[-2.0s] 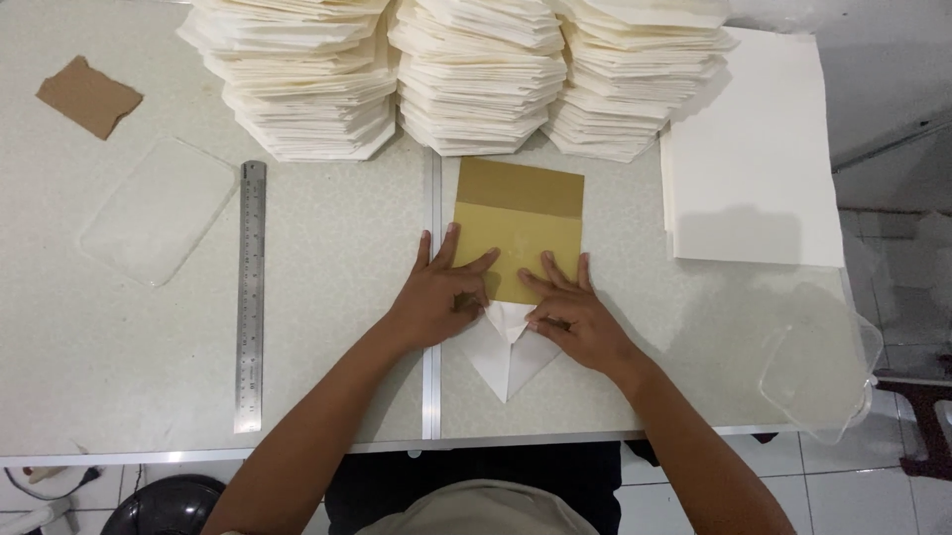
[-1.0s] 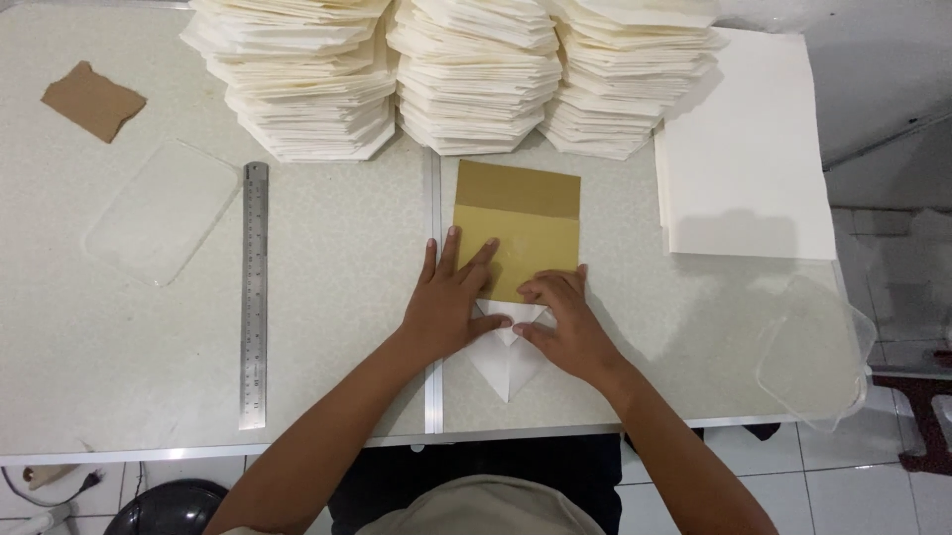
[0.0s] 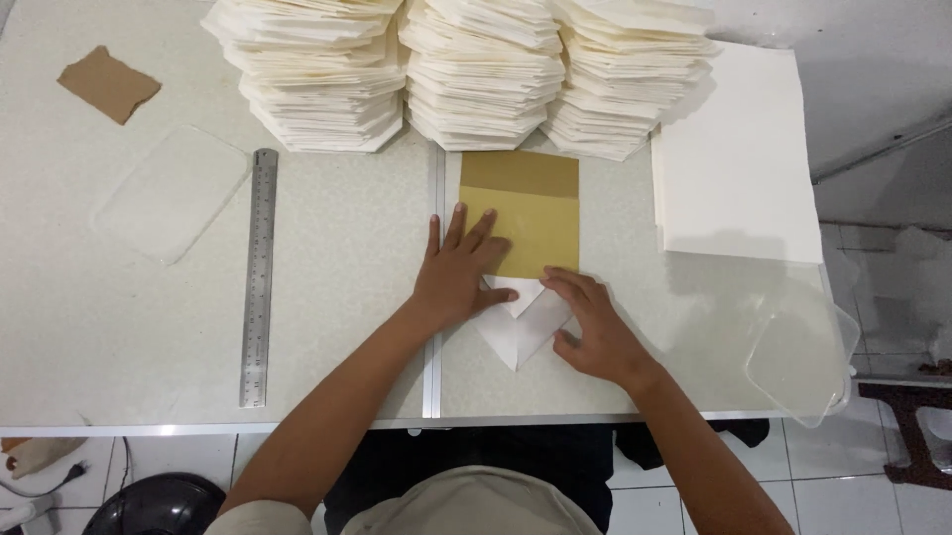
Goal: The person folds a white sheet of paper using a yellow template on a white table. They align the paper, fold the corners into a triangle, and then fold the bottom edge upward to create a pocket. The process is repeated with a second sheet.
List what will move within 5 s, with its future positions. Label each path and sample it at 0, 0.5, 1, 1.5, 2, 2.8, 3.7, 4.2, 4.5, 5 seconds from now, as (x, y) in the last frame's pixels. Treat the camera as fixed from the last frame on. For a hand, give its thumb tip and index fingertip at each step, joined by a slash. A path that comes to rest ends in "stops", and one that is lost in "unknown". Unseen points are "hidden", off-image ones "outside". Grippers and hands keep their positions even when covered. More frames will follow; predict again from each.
yellow cardboard template: (518, 230) (517, 240) (512, 244) (518, 239) (523, 242) (512, 249) (521, 241) stops
folded white paper pocket: (518, 318) (517, 338) (514, 342) (523, 331) (523, 321) (505, 326) (514, 328) (509, 326) (510, 321) (512, 329)
left hand: (515, 294)/(505, 247) (515, 316)/(502, 283) (510, 308)/(502, 296) (521, 375)/(540, 300) (519, 346)/(547, 341) (506, 356)/(497, 354) (504, 318)/(502, 299) (496, 328)/(499, 300) (497, 332)/(500, 300) (486, 353)/(495, 305)
right hand: (560, 332)/(542, 283) (550, 357)/(534, 296) (549, 358)/(524, 318) (540, 325)/(520, 307) (539, 342)/(524, 331) (511, 358)/(511, 353) (514, 326)/(520, 294) (508, 335)/(521, 307) (500, 344)/(519, 303) (522, 359)/(529, 311)

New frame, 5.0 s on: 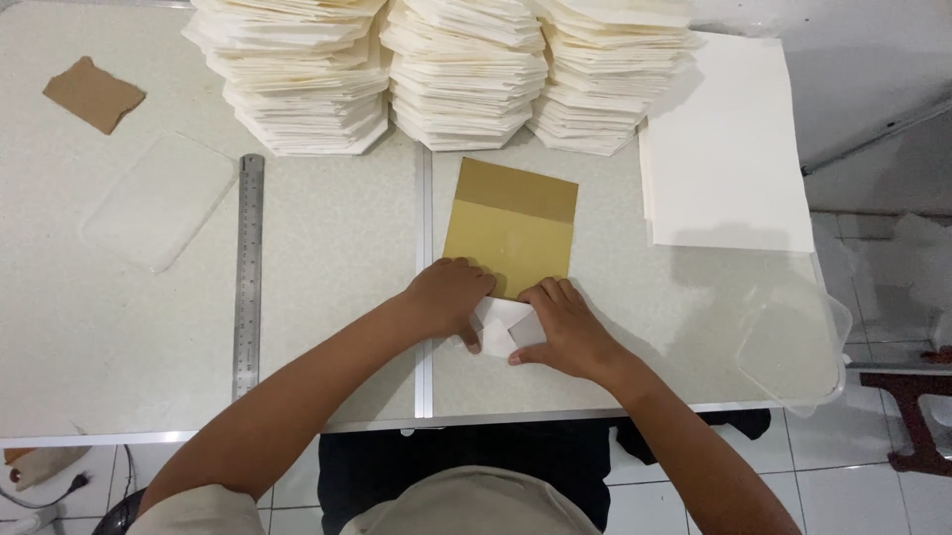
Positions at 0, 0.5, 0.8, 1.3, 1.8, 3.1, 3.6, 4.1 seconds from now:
yellow cardboard template: (510, 239) (510, 244) (510, 244) (505, 248) (501, 249) (543, 241) (557, 232) (565, 274)
folded white paper pocket: (503, 327) (501, 333) (502, 330) (502, 340) (504, 343) (438, 256) (430, 236) (455, 227)
left hand: (477, 352)/(485, 304) (486, 331)/(474, 320) (487, 327)/(478, 316) (483, 351)/(483, 323) (489, 356)/(489, 337) (434, 270)/(434, 272) (378, 240)/(385, 248) (336, 207)/(339, 204)
right hand: (513, 357)/(519, 309) (507, 338)/(521, 324) (505, 329)/(516, 319) (511, 353)/(515, 345) (513, 359)/(517, 359) (589, 230)/(614, 219) (599, 224)/(621, 229) (589, 253)/(626, 235)

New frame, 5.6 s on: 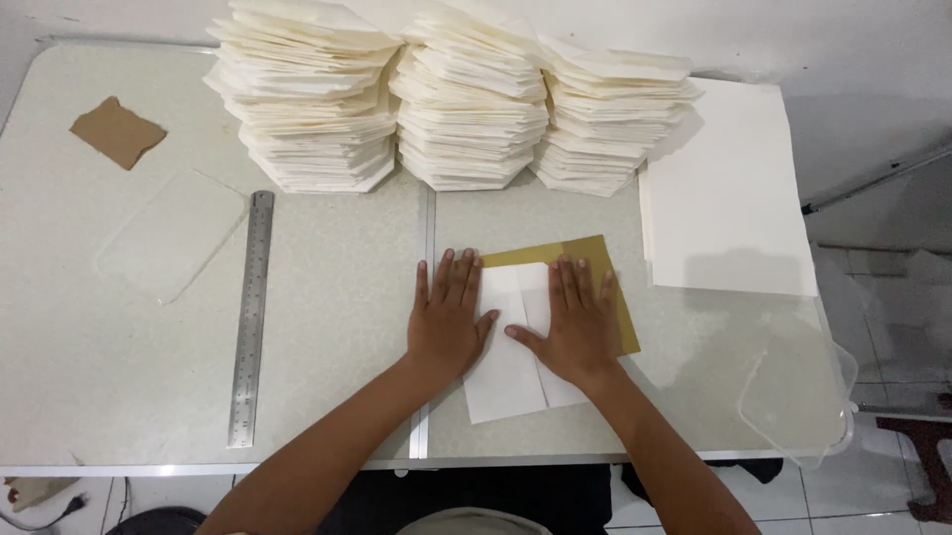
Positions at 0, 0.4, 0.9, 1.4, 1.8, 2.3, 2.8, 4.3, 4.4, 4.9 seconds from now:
folded white paper pocket: (516, 336) (511, 348) (516, 353) (517, 360) (529, 362) (548, 332) (571, 315) (556, 298) (562, 295) (472, 108)
left hand: (497, 311)/(478, 264) (479, 311)/(457, 269) (484, 308)/(474, 265) (482, 300)/(489, 252) (490, 308)/(498, 257) (515, 291)/(514, 256) (522, 285)/(532, 262) (507, 269)/(503, 260) (519, 273)/(517, 256) (381, 59)/(386, 60)
right hand: (506, 327)/(552, 266) (521, 316)/(573, 280) (522, 309)/(534, 261) (526, 315)/(540, 290) (529, 309)/(541, 301) (534, 285)/(545, 256) (551, 277)/(562, 265) (557, 282)/(593, 243) (563, 284)/(590, 251) (557, 268)/(582, 227)

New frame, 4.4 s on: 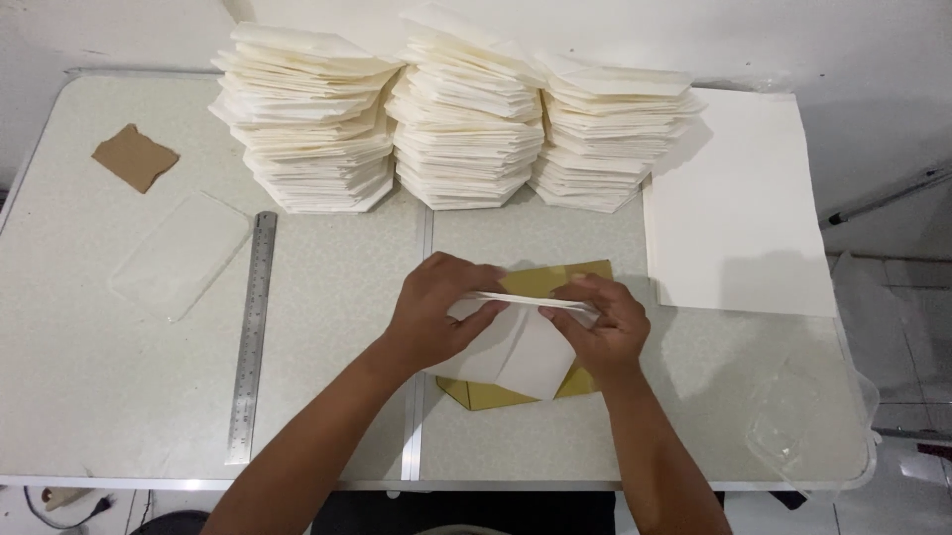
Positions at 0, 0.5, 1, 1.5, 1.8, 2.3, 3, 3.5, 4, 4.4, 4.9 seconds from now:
folded white paper pocket: (509, 342) (412, 153) (349, 96) (300, 51) (309, 57) (310, 64) (264, 1) stops
left hand: (503, 299)/(500, 282) (363, 88)/(368, 89) unknown
right hand: (553, 307)/(579, 275) (547, 291)/(571, 250) (541, 283)/(556, 244) (532, 274)/(537, 238) (531, 275)/(535, 238) (530, 276)/(533, 240) (532, 274)/(535, 239) (533, 272)/(537, 237) (529, 269)/(534, 235) (531, 270)/(531, 241) (529, 270)/(528, 243)

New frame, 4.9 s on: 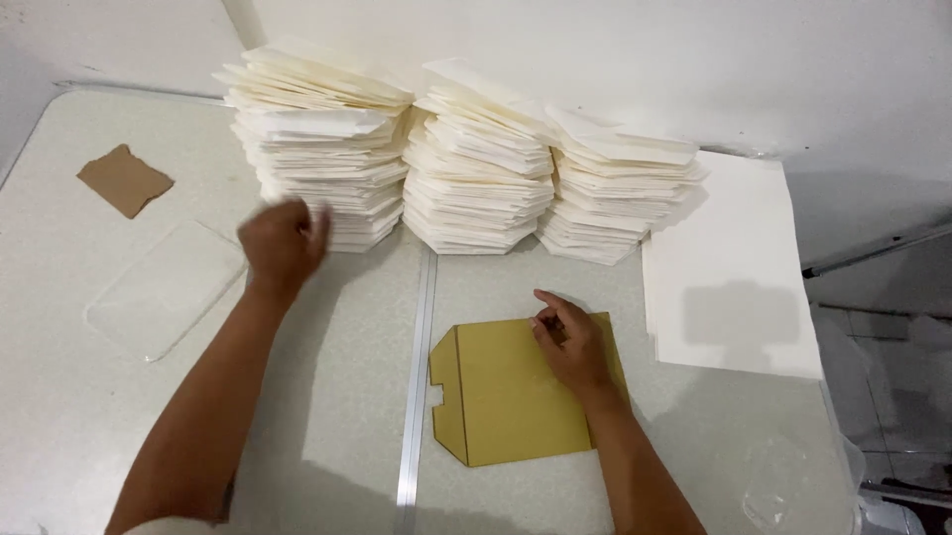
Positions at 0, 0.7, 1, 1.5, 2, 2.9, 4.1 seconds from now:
yellow cardboard template: (524, 389) (524, 389) (524, 389) (524, 389) (524, 389) (544, 393) (583, 469)
flat white paper sheet: (726, 260) (726, 260) (726, 260) (726, 260) (726, 260) (733, 269) (543, 472)
stack of folded paper pockets: (478, 165) (478, 165) (480, 164) (481, 144) (481, 155) stops
left hand: (325, 206)/(303, 219) (376, 247)/(368, 231) (525, 266)/(542, 212) (539, 240)/(556, 183) (584, 282)/(608, 223) (523, 371)/(506, 315) (522, 426)/(509, 361)
right hand: (534, 322)/(535, 295) (533, 321)/(531, 302) (535, 322)/(533, 303) (535, 322)/(533, 303) (557, 311)/(558, 296) (665, 328)/(681, 324) (561, 395)/(570, 399)

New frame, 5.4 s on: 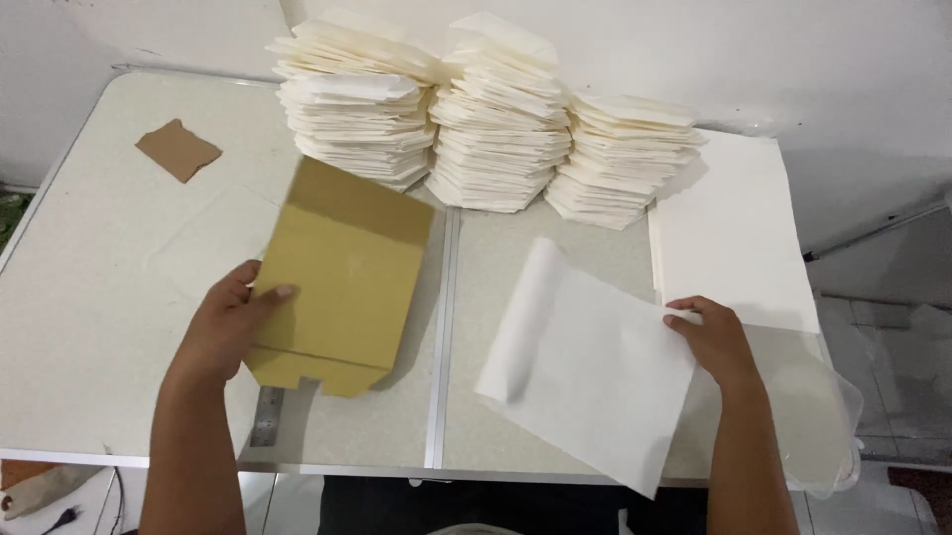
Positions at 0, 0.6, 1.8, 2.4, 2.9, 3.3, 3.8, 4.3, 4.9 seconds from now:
yellow cardboard template: (342, 276) (435, 273) (520, 314) (507, 312) (505, 304) (515, 307) (528, 311) (529, 311) (517, 300)
flat white paper sheet: (591, 364) (539, 353) (502, 358) (502, 358) (502, 358) (502, 358) (502, 358) (509, 364) (517, 370)
left hand: (295, 290)/(293, 276) (374, 285)/(376, 272) (485, 412)/(466, 309) (489, 384)/(451, 293) (469, 374)/(446, 302) (459, 297)/(437, 251) (473, 312)/(451, 268) (452, 309)/(428, 274) (435, 298)/(432, 318)
right hand: (667, 321)/(667, 310) (609, 291)/(604, 274) (582, 317)/(578, 319) (587, 309)/(570, 287) (563, 243)/(565, 243) (573, 251)/(570, 244) (577, 263)/(580, 252) stops

